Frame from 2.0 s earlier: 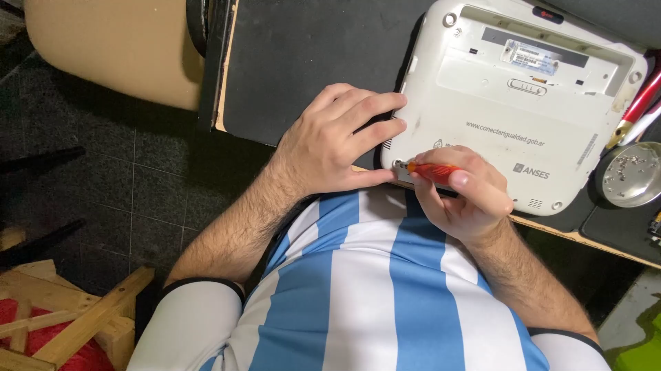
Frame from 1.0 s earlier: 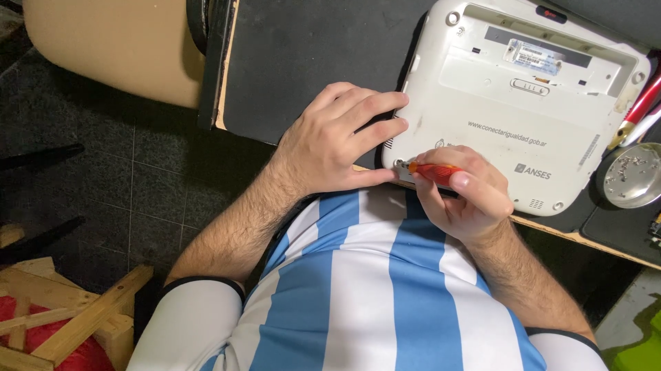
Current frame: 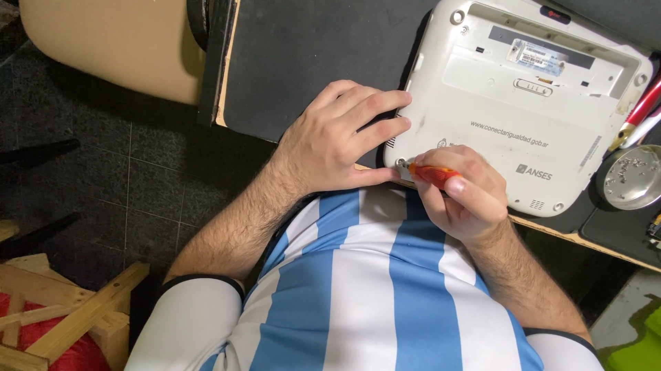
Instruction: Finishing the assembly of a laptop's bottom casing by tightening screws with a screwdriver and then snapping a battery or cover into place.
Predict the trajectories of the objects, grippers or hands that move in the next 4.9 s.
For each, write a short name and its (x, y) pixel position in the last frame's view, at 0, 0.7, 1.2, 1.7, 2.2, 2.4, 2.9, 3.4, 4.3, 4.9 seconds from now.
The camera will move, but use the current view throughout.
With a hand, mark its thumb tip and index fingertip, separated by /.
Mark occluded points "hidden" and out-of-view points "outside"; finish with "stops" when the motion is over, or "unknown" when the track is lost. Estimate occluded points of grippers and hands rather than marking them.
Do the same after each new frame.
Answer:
red and orange screwdriver: (429, 173) (429, 174) (429, 171) (429, 172) (409, 170) (405, 167) (404, 170) hidden hidden hidden
right hand: (425, 171)/(454, 184) (425, 171)/(455, 185) (426, 171)/(452, 181) (421, 173)/(450, 179) (410, 183)/(415, 174) (414, 164)/(437, 174) (412, 173)/(448, 188) (430, 176)/(431, 179) (388, 180)/(441, 189) (418, 167)/(430, 184)

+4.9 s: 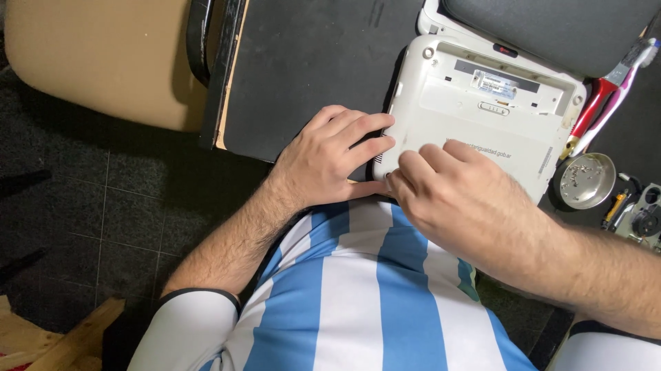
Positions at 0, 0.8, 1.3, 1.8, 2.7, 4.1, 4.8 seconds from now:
red and orange screwdriver: hidden hidden hidden hidden hidden (532, 229) (648, 240)
white laptop base: (478, 130) (478, 130) (478, 130) (478, 130) (478, 130) (497, 123) (485, 133)
left hand: (397, 184)/(389, 143) (398, 182)/(391, 142) (392, 176)/(390, 142) (396, 179)/(390, 143) (396, 178)/(391, 141) (449, 172)/(469, 97) (458, 158)/(452, 104)
right hand: (409, 177)/(421, 191) (409, 173)/(418, 182) (402, 178)/(411, 190) (406, 174)/(410, 183) (413, 170)/(410, 177) (529, 230)/(529, 218) (638, 230)/(634, 226)

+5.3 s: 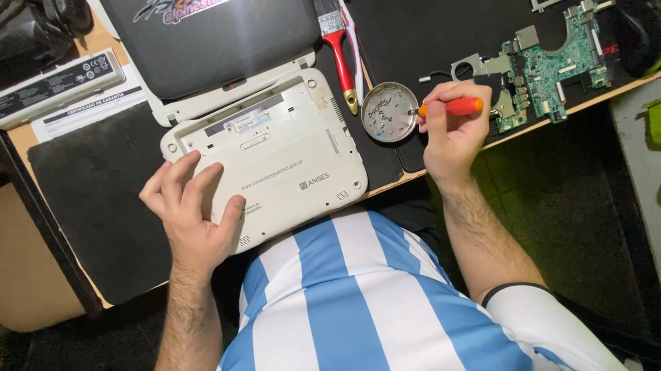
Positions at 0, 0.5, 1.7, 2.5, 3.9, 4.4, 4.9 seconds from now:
red and orange screwdriver: (448, 108) (438, 106) (427, 104) (434, 103) (440, 92) (385, 122) (319, 98)
small metal screw: hidden hidden hidden hidden (389, 115) (338, 159) (276, 140)
left hand: (241, 195)/(218, 168) (239, 194)/(218, 168) (239, 194)/(218, 168) (238, 193)/(215, 167) (237, 190)/(226, 187) (321, 184)/(312, 156) (266, 157)/(276, 138)
right hand: (436, 98)/(447, 98) (420, 99)/(438, 92) (409, 97)/(424, 91) (418, 95)/(435, 89) (433, 86)/(451, 71) (381, 120)/(397, 91) (310, 97)/(327, 66)

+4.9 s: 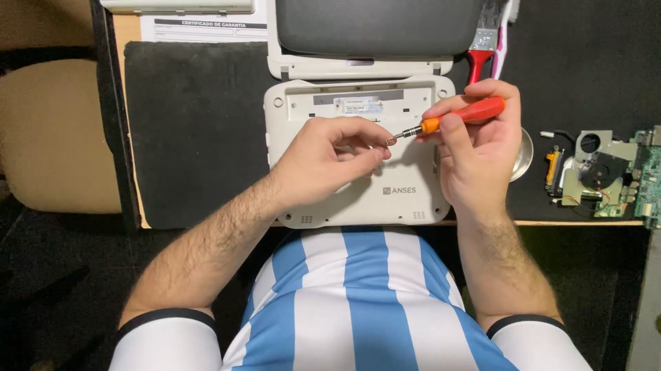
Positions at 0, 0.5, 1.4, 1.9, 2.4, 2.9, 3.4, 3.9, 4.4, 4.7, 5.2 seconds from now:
red and orange screwdriver: (452, 118) (442, 103) (441, 107) (455, 110) (576, 148) (578, 156) (445, 134) (442, 118) (443, 118) (452, 112) (455, 100)
small metal screw: (389, 141) (374, 117) (374, 116) (374, 119) (377, 127) (382, 133) (379, 128) (379, 127) (380, 128) (387, 132) (393, 131)
left hand: (376, 155)/(392, 140) (373, 129)/(379, 124) (375, 126)/(382, 122) (371, 120)/(380, 119) (374, 130)/(377, 127) (380, 135)/(377, 130) (372, 127)/(373, 125) (373, 125)/(370, 128) (373, 128)/(372, 128) (374, 132)/(375, 122) (363, 130)/(365, 129)
right hand: (447, 115)/(474, 90) (431, 99)/(464, 83) (429, 114)/(469, 95) (450, 113)/(488, 95) (569, 146)/(579, 139) (572, 151)/(578, 146) (396, 130)/(426, 121) (395, 123)/(453, 93) (397, 125)/(451, 92) (412, 121)/(465, 85) (417, 112)/(500, 53)

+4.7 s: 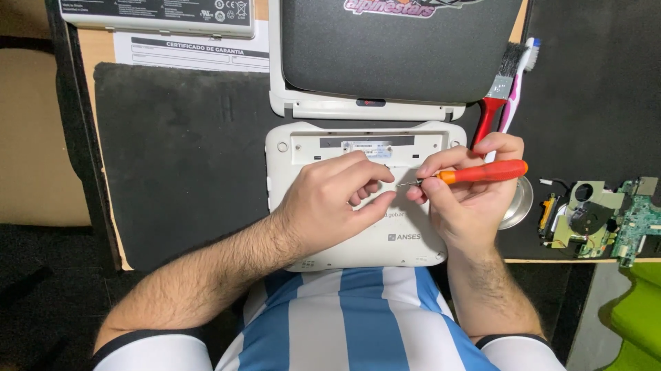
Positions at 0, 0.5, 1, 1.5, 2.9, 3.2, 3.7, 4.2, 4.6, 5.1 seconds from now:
red and orange screwdriver: (468, 174) (471, 162) (482, 246) (457, 252) (442, 284) (440, 282) (438, 281) (440, 285) (443, 290) (436, 301)
small metal screw: (398, 185) (403, 183) (426, 265) (405, 264) (406, 269) (404, 268) (405, 267) (405, 267) (405, 269) (406, 274)
left hand: (387, 190)/(389, 182) (374, 186)/(379, 189) (366, 264)/(370, 240) (381, 274)/(390, 220) stops
right hand: (425, 178)/(483, 147) (431, 170)/(521, 118) (458, 254)/(542, 206) (436, 259)/(512, 219) (429, 281)/(463, 269) (427, 277)/(462, 266) (424, 276)/(457, 264) (428, 279)/(463, 271) (429, 284)/(467, 280) (423, 289)/(456, 298)

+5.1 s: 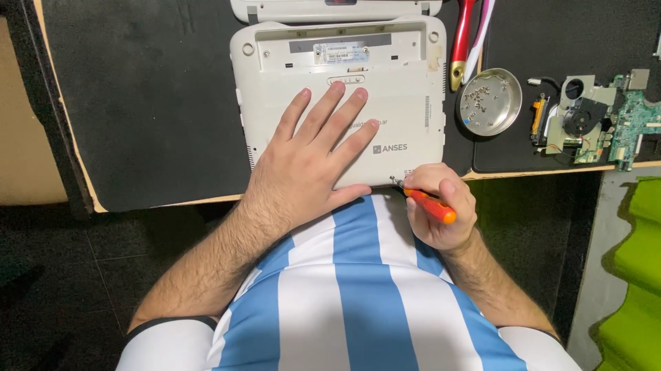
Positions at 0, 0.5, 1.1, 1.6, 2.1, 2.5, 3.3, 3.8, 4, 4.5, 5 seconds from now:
red and orange screwdriver: (426, 201) (435, 195) (430, 193) (427, 193) (429, 192) (427, 191) (430, 187) (425, 188) (422, 191) (405, 183) (395, 185)
right hand: (413, 199)/(445, 184) (420, 196)/(460, 172) (417, 195)/(452, 170) (414, 193)/(446, 168) (415, 194)/(449, 168) (413, 192)/(444, 166) (415, 190)/(450, 162) (409, 189)/(441, 166) (406, 189)/(431, 177) (415, 191)/(414, 178) (421, 191)/(422, 206)

